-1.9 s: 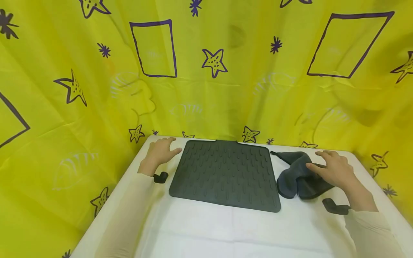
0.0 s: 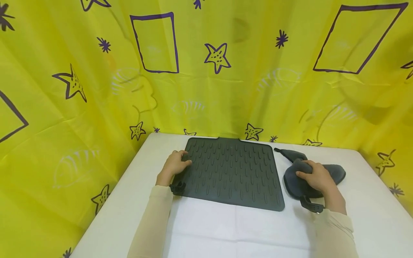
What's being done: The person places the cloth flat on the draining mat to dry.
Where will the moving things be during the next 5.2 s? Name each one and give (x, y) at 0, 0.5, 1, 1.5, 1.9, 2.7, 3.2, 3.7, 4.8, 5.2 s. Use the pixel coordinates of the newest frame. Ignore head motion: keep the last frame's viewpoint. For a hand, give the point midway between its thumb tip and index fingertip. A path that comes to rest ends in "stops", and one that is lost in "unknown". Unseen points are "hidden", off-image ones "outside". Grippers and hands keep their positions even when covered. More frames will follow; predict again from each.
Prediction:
dark gray cloth: (305, 176) (305, 167) (296, 157) (285, 152) (272, 152) (244, 159) (233, 165) (231, 169) stops
left hand: (192, 157) (188, 159) (183, 161) (183, 160) (183, 161) (184, 160) (184, 160) (184, 160) (190, 157) (210, 169)
right hand: (305, 168) (308, 158) (306, 148) (292, 142) (278, 140) (250, 148) (238, 155) (228, 163) (225, 176) (238, 180)

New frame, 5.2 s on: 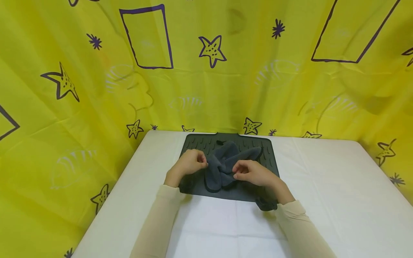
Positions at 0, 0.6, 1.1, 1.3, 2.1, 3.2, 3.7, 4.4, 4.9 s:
left hand: (208, 165) (217, 179) (215, 182) (216, 182) (206, 172) (201, 172) (196, 173) (202, 163) (199, 168)
right hand: (237, 176) (236, 182) (247, 171) (253, 168) (270, 164) (272, 177) (271, 182) (268, 175) (271, 176)

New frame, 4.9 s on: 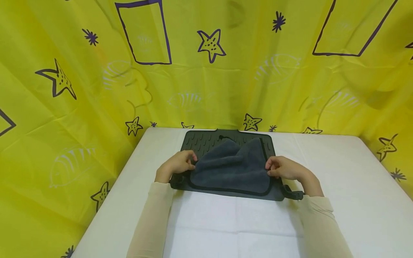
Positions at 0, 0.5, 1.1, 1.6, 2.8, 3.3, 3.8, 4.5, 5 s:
left hand: (198, 165) (198, 162) (205, 149) (216, 142) (224, 142) (217, 134) (211, 136) (207, 136) (205, 134)
right hand: (271, 173) (269, 172) (267, 156) (261, 145) (265, 143) (267, 143) (266, 145) stops

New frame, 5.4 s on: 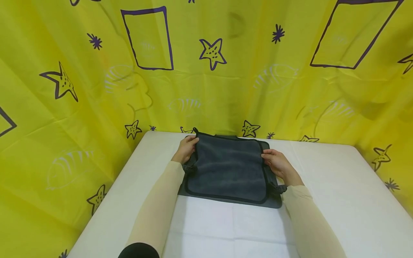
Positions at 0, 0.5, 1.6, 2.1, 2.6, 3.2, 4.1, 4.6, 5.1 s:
left hand: (202, 138) (203, 139) (200, 138) (200, 139) (201, 142) (201, 143) (199, 161) (200, 167) (199, 167)
right hand: (264, 154) (262, 153) (264, 151) (264, 151) (264, 152) (267, 151) (267, 172) (265, 181) (264, 184)

